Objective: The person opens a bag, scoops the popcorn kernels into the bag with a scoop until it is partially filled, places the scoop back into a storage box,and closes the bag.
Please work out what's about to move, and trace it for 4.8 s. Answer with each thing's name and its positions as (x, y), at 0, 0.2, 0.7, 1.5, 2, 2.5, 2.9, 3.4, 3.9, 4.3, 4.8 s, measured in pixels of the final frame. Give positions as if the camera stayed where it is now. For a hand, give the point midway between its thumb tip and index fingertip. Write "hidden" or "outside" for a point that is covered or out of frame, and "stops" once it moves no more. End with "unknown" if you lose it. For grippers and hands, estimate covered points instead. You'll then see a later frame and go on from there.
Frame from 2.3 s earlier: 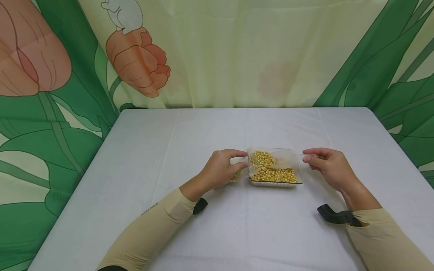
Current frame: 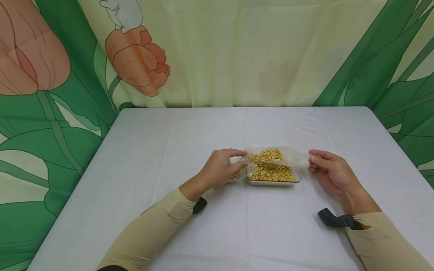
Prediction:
translucent plastic scoop: (283, 157) (284, 155) (278, 158) (263, 159) (260, 159) (263, 156) (267, 155) (268, 155) (276, 152) (296, 155) (296, 157)
right hand: (312, 155) (314, 154) (307, 153) (291, 152) (288, 150) (293, 148) (296, 146) (296, 147) (306, 144) (324, 147) (326, 149)

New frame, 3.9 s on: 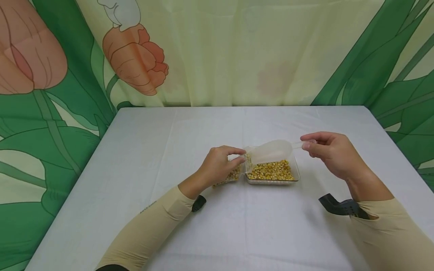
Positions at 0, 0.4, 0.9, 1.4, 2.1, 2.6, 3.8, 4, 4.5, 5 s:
translucent plastic scoop: (275, 151) (294, 154) (295, 157) (295, 158) (302, 159) (297, 163) (276, 166) (276, 166) (277, 164) (279, 159)
right hand: (305, 143) (323, 146) (324, 148) (323, 149) (328, 147) (320, 152) (299, 165) (302, 165) (305, 163) (309, 158)

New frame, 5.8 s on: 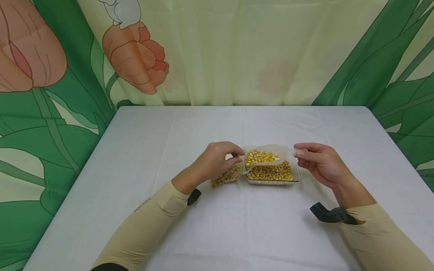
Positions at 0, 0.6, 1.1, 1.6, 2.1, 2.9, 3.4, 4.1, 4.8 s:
translucent plastic scoop: (269, 156) (259, 157) (256, 157) (260, 154) (263, 152) (284, 149) (292, 154) stops
right hand: (299, 149) (286, 149) (284, 146) (288, 144) (290, 142) (316, 144) stops

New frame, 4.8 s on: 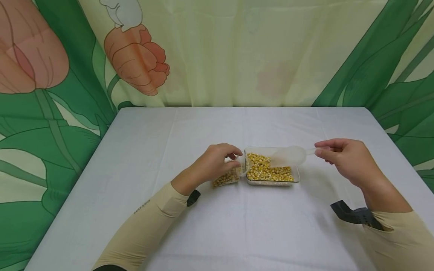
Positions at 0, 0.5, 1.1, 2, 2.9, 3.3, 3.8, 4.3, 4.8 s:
translucent plastic scoop: (290, 157) (285, 158) (276, 160) (276, 161) (276, 155) (271, 154) (265, 155) stops
right hand: (318, 147) (312, 150) (302, 156) (305, 159) (307, 152) (301, 149) (296, 147) (292, 146) (293, 143)

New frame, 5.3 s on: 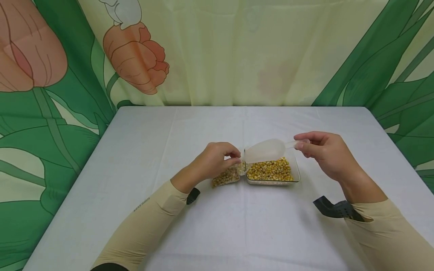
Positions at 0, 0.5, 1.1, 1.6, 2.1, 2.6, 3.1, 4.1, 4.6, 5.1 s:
translucent plastic scoop: (269, 151) (280, 153) (279, 159) (277, 160) (278, 164) stops
small clear zip bag: (228, 174) (229, 170) (234, 160) (233, 162) (233, 161) (233, 161) (233, 161) (228, 163) stops
left hand: (243, 161) (241, 155) (236, 143) (236, 144) (236, 144) (236, 145) (236, 145) (224, 141) (223, 141) (217, 137)
right hand: (298, 143) (311, 145) (305, 151) (303, 154) (309, 147) (276, 152) (249, 152) (242, 150) stops

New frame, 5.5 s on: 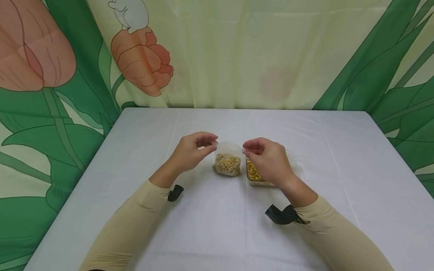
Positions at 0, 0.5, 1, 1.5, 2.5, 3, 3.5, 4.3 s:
right hand: (247, 150) (247, 150) (247, 150) (247, 148) (220, 146) (222, 148) (222, 147) (235, 150)

